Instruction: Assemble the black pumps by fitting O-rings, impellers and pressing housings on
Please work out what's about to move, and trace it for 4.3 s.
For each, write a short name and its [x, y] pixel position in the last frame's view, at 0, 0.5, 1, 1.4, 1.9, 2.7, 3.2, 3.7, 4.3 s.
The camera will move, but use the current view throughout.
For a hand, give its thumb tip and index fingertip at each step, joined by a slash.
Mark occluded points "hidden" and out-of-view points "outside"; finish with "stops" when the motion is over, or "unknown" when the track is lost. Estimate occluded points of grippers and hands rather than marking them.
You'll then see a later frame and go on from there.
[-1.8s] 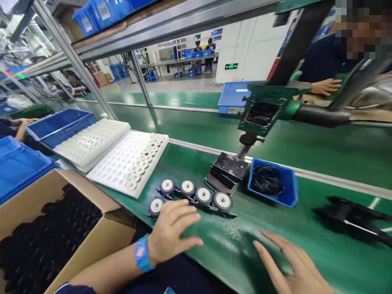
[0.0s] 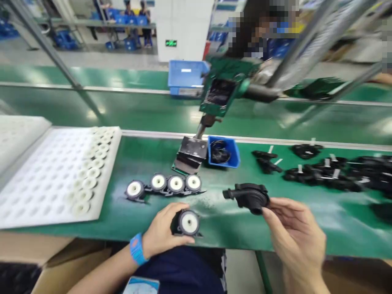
black pump body with white impeller: [189, 223] [182, 226] [177, 227] [178, 226] [176, 226] [176, 226] [177, 226] [177, 226] [174, 227]
black pump cover with shaft: [249, 198] [191, 218] [178, 230] [172, 232] [167, 227] [166, 225] [167, 225] [169, 225] [171, 227]
right hand: [260, 207]/[263, 195] [200, 208]/[200, 208] [192, 217]/[194, 214] [187, 214]/[185, 213] [182, 228]/[190, 222] [185, 228]/[186, 222] [187, 227]/[187, 219] [187, 227]/[187, 219] [189, 229]/[190, 212]

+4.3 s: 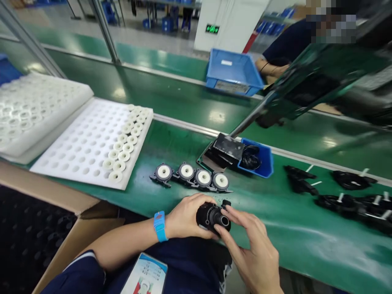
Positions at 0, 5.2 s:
black pump body with white impeller: [205, 216] [241, 142]
black pump cover with shaft: [218, 217] [251, 133]
left hand: [220, 236]/[217, 204] [255, 150]/[245, 125]

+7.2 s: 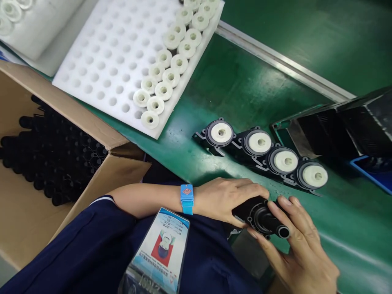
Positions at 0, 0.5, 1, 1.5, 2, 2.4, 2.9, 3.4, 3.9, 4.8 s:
black pump body with white impeller: [247, 212] [245, 206] outside outside outside outside hidden hidden hidden hidden
black pump cover with shaft: [269, 223] [267, 219] outside outside hidden hidden hidden hidden hidden hidden
black pump body with white impeller: [312, 176] [312, 176] [312, 176] [312, 176] [312, 176] [308, 212] [312, 223] [310, 220] [298, 216] [286, 209]
black pump cover with shaft: outside outside outside outside outside outside outside [358, 249] [351, 239] [320, 222]
left hand: [253, 227]/[268, 205] [256, 229]/[267, 200] [247, 227]/[285, 217] [279, 243]/[306, 247] [311, 184]/[363, 171] [300, 211]/[346, 211] [296, 227]/[362, 214] [298, 231]/[359, 193] [298, 230]/[356, 190] [287, 220]/[283, 205]
right hand: [252, 222]/[275, 204] [256, 227]/[279, 205] outside unknown

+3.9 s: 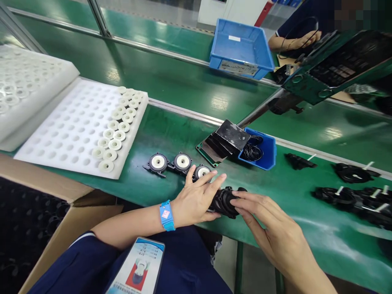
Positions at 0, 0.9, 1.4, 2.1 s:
left hand: [221, 212]/[225, 174] [211, 207]/[209, 198] [213, 210]/[210, 203] [222, 217]/[220, 185]
right hand: [241, 210]/[230, 201] [219, 209]/[221, 190] [219, 208]/[223, 194] [218, 209]/[224, 194]

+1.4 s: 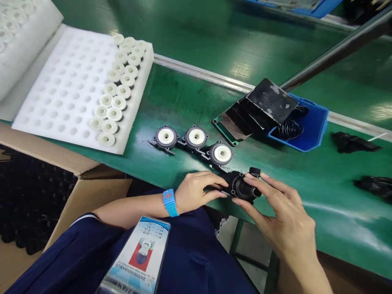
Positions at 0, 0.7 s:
left hand: [230, 195]/[227, 187] [241, 203]/[243, 167]

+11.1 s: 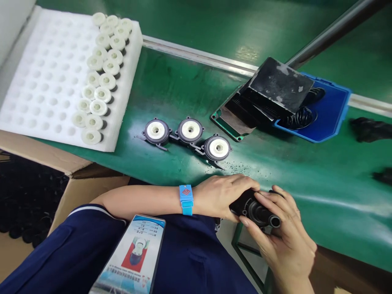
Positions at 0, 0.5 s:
right hand: [242, 210]/[257, 193] [235, 207]/[250, 198]

